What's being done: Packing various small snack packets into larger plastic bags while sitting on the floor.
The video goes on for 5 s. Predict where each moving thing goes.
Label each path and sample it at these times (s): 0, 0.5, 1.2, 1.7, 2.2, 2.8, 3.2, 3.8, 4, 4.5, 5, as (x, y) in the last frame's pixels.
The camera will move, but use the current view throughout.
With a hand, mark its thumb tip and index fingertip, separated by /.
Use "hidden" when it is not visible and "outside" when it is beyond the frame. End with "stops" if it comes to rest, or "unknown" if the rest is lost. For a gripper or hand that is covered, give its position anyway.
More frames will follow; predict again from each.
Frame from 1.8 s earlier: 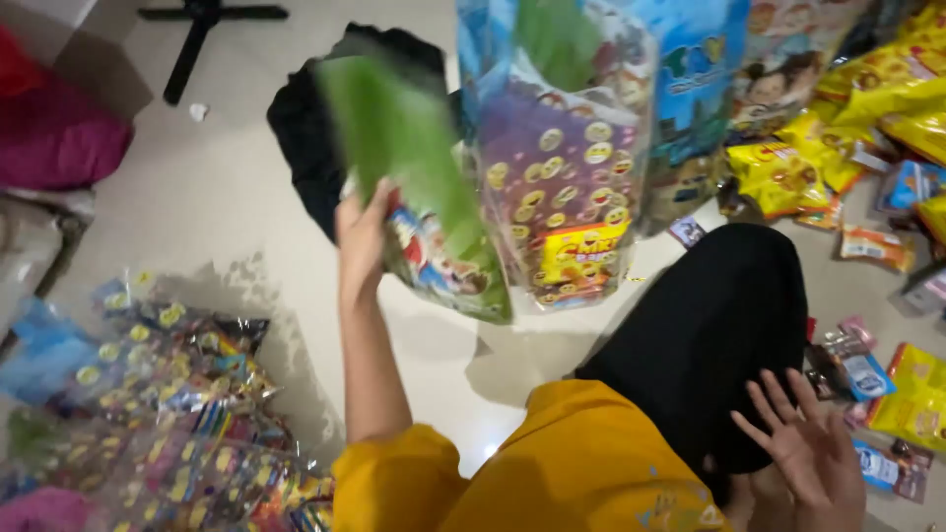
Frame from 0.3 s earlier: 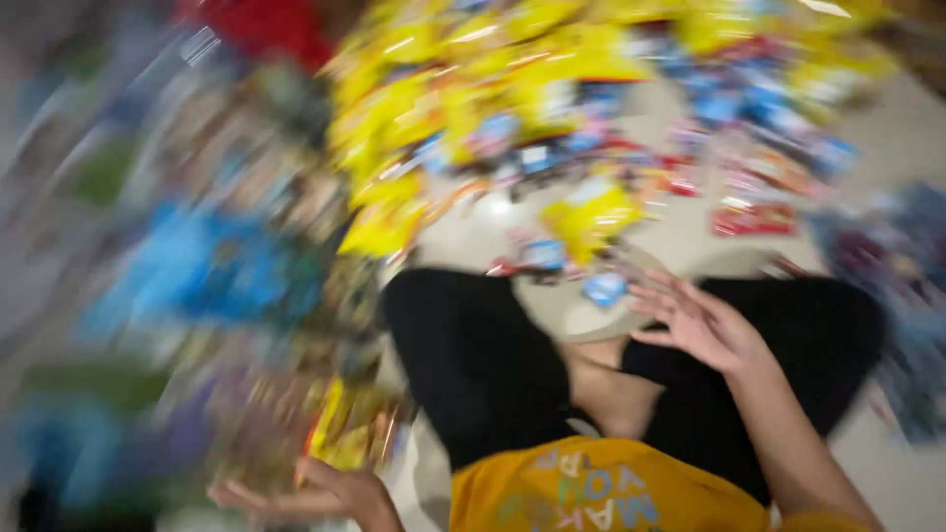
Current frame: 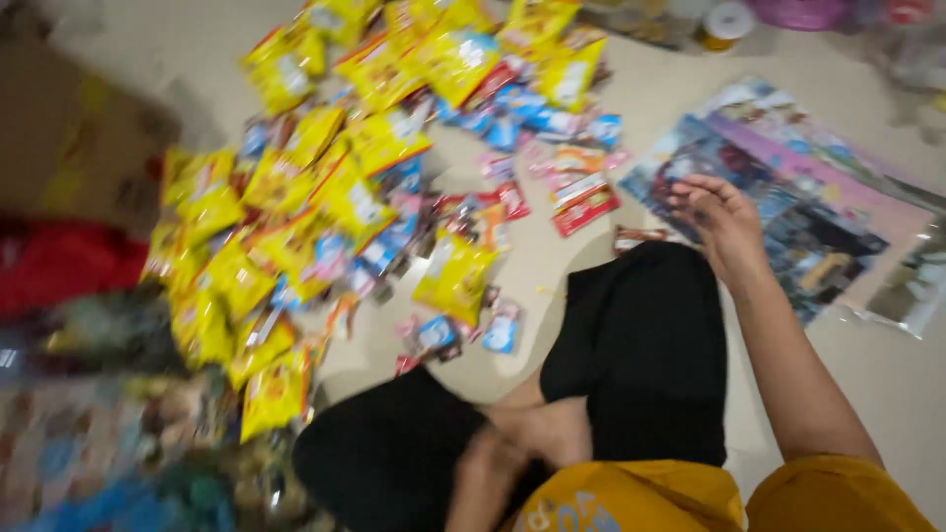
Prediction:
Spider-Man plastic gift bag: (761, 222) (752, 223) (699, 141) (445, 294) (492, 288) (497, 277) (531, 309) stops
yellow Chiki Balls packet: hidden hidden hidden hidden hidden hidden hidden (326, 155) (348, 169) (398, 227) (403, 242)
yellow Chiki Balls packet: hidden hidden hidden hidden hidden hidden hidden (357, 55) (361, 64) (405, 126) (429, 155)
yellow Chiki Balls packet: hidden hidden hidden hidden hidden hidden hidden (386, 129) (396, 130) (444, 174) (473, 207)
yellow Chiki Balls packet: hidden hidden hidden hidden hidden hidden hidden (436, 43) (436, 43) (477, 96) (524, 124)
yellow Chiki Balls packet: hidden hidden hidden hidden hidden hidden hidden (291, 95) (312, 105) (353, 159) (355, 151)
left hand: (518, 452)/(513, 432) (547, 405)/(558, 399) (546, 416)/(559, 399) (345, 348)/(382, 317) (442, 353)/(440, 338) (442, 346)/(412, 334) (317, 302)/(300, 295) (317, 122)/(293, 116) (337, 136)/(318, 128) (379, 188)/(363, 177) (211, 253)/(191, 233)
right hand: (690, 194)/(688, 183) (689, 242)/(689, 232) (687, 174)/(690, 163) (483, 310)/(469, 301) (520, 346)/(507, 344) (531, 305)/(539, 282) (564, 268)/(567, 220) (353, 80)/(362, 46) (360, 107)/(365, 64) (410, 177)/(412, 129) (506, 67)/(498, 62)

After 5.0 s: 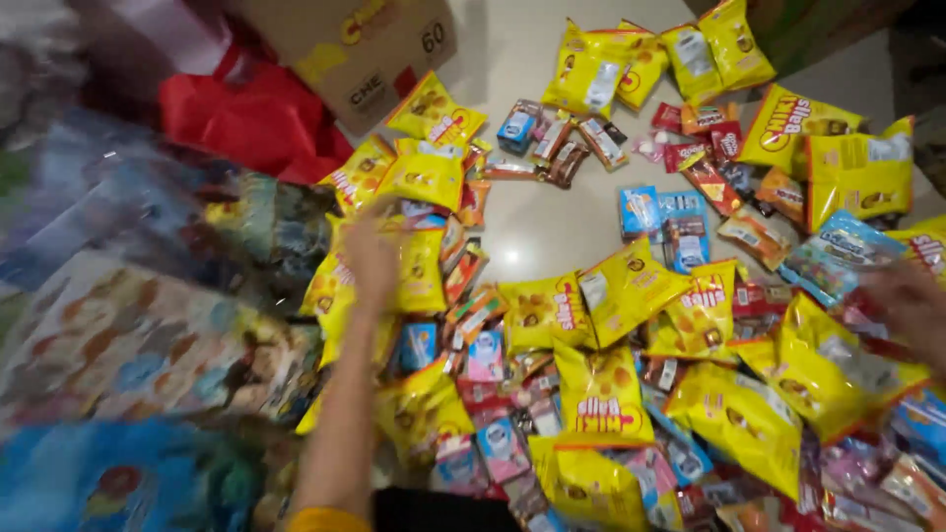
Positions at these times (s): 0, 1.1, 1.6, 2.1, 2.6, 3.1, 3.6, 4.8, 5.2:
Spider-Man plastic gift bag: (619, 475) (619, 475) (619, 475) (619, 475) (645, 499) (638, 460) (630, 486) (637, 494) (626, 490)
yellow Chiki Balls packet: (835, 369) (789, 432) (816, 464) stops
yellow Chiki Balls packet: hidden (514, 362) (503, 346) stops
yellow Chiki Balls packet: (411, 269) (357, 330) stops
left hand: (394, 232)/(391, 200) (514, 306)/(518, 285) outside outside outside outside outside outside (458, 469)/(455, 436)
right hand: (881, 297)/(870, 278) (755, 323)/(751, 305) outside unknown

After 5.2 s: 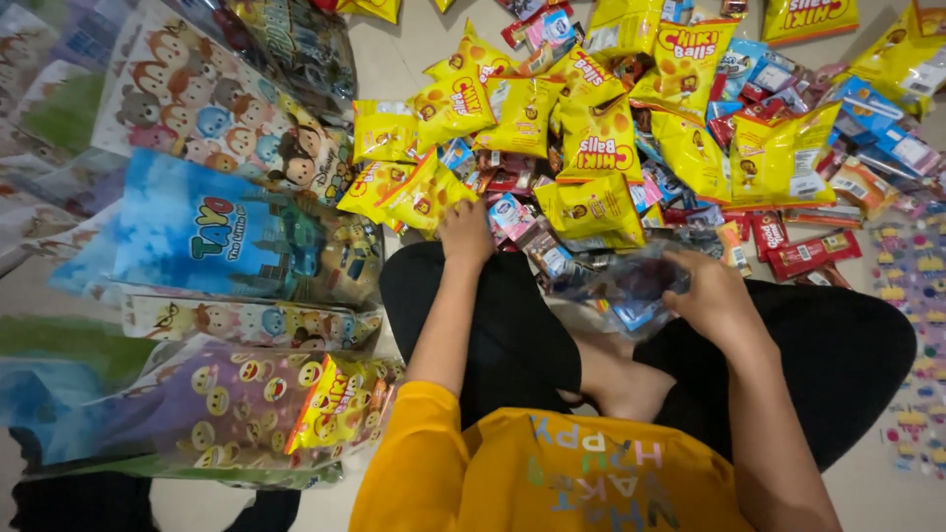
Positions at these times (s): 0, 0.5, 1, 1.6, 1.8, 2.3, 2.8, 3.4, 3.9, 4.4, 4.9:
Spider-Man plastic gift bag: (628, 284) (631, 276) (672, 276) (664, 275) (664, 274) (655, 280) (664, 282) (653, 281) (678, 275) (660, 275) (650, 287)
pink and blue milk carton: (491, 215) (501, 204) (655, 281) (658, 304) (650, 304) stops
orange-brown wafer packet: hidden hidden hidden hidden hidden hidden (487, 173) (630, 244) (644, 263) (655, 281) (655, 281)
left hand: (486, 232)/(480, 206) (508, 218)/(492, 200) (628, 292)/(644, 256) (635, 283)/(643, 272) (630, 282)/(636, 242) (488, 199)/(474, 170) (490, 191)/(472, 174) (586, 255)/(598, 248) (658, 270)/(664, 270) (608, 241)/(609, 231) (496, 184)/(492, 161)
right hand: (666, 299)/(663, 254) (661, 295)/(654, 256) (682, 307)/(676, 266) (693, 313)/(690, 267) (693, 312)/(689, 263) (692, 310)/(692, 262) (698, 306)/(696, 258) (691, 308)/(684, 264) (684, 308)/(682, 258) (690, 310)/(686, 255) (695, 314)/(687, 264)

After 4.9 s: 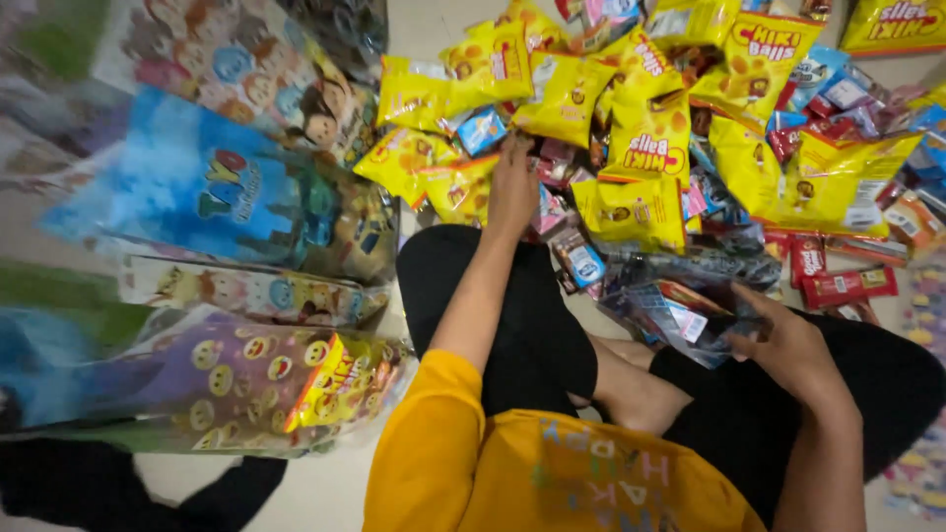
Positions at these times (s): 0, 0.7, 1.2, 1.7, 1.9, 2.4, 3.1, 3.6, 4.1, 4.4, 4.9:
Spider-Man plastic gift bag: (683, 300) (682, 298) (716, 302) (681, 303) (678, 296) (673, 301) (681, 296) stops
dark brown snack packet: hidden (542, 163) (714, 300) (694, 294) (694, 294) (694, 294) (694, 294) hidden hidden hidden hidden
small pink candy packet: hidden hidden hidden hidden hidden hidden hidden hidden hidden (540, 184) (593, 210)
left hand: (531, 167)/(530, 141) (545, 169)/(536, 163) (705, 293)/(717, 292) (629, 216)/(640, 206) (530, 185)/(539, 163) (510, 180)/(502, 157) (497, 162)/(500, 160) (515, 157)/(525, 141) (558, 187)/(548, 168) (552, 173)/(548, 178) (594, 199)/(597, 191)

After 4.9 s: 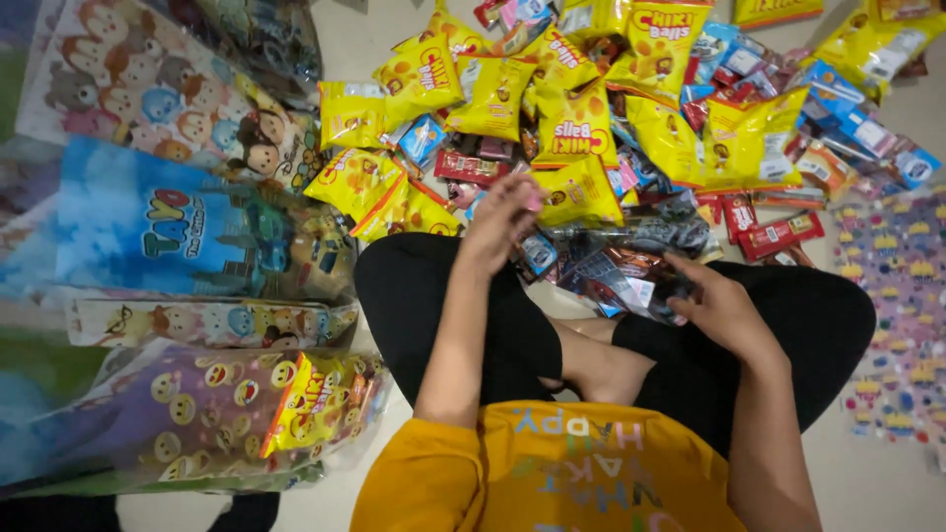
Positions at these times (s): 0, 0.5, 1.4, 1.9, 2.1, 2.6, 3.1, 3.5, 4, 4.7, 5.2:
Spider-Man plastic gift bag: (628, 269) (658, 260) (636, 258) (626, 257) (628, 257) (631, 257) (662, 254) (656, 250) (638, 253) (631, 265) (643, 269)
small pink candy packet: (529, 197) (657, 259) hidden hidden hidden hidden hidden hidden hidden hidden hidden
red Good Time cookie packet: (470, 168) (470, 168) (470, 168) (470, 168) (481, 169) (490, 136) (689, 253) (659, 265) (631, 271) (631, 271) hidden
yellow Chiki Balls packet: (576, 194) (576, 194) (576, 194) (576, 194) (576, 194) (576, 194) (576, 194) (576, 194) (583, 184) (620, 162) (617, 228)
left hand: (527, 185)/(531, 178) (654, 211)/(672, 220) (582, 209)/(591, 199) (464, 174)/(470, 148) (464, 173)/(466, 157) (496, 143)/(489, 149) (653, 240)/(658, 240) (635, 245)/(644, 250) (571, 203)/(575, 142) (624, 192)/(586, 168) (604, 256)/(594, 217)

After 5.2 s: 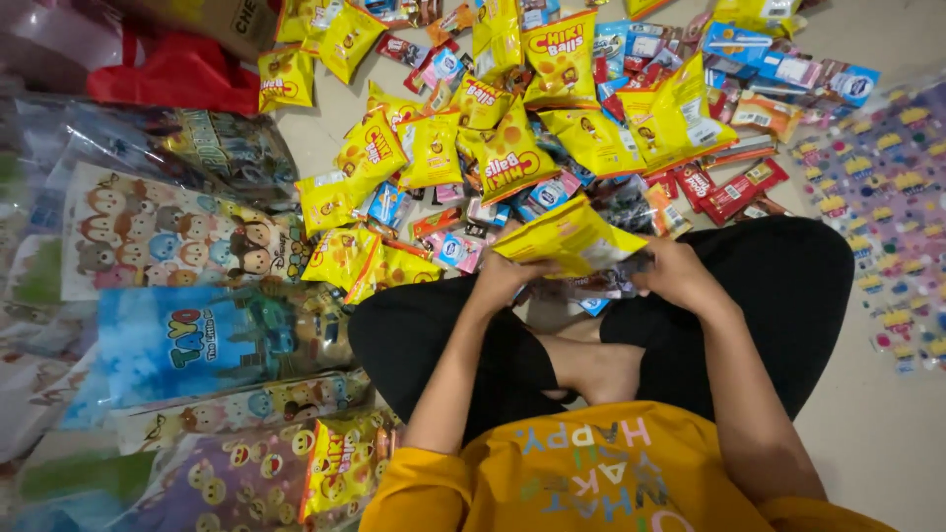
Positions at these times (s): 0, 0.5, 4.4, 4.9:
Spider-Man plastic gift bag: (609, 269) (608, 265) (263, 138) (263, 138)
yellow Chiki Balls packet: (569, 239) (596, 259) hidden hidden
left hand: (559, 270)/(540, 236) (573, 286)/(548, 257) unknown
right hand: (630, 284)/(623, 259) (631, 288)/(636, 267) (808, 262)/(845, 236) (834, 247)/(838, 252)

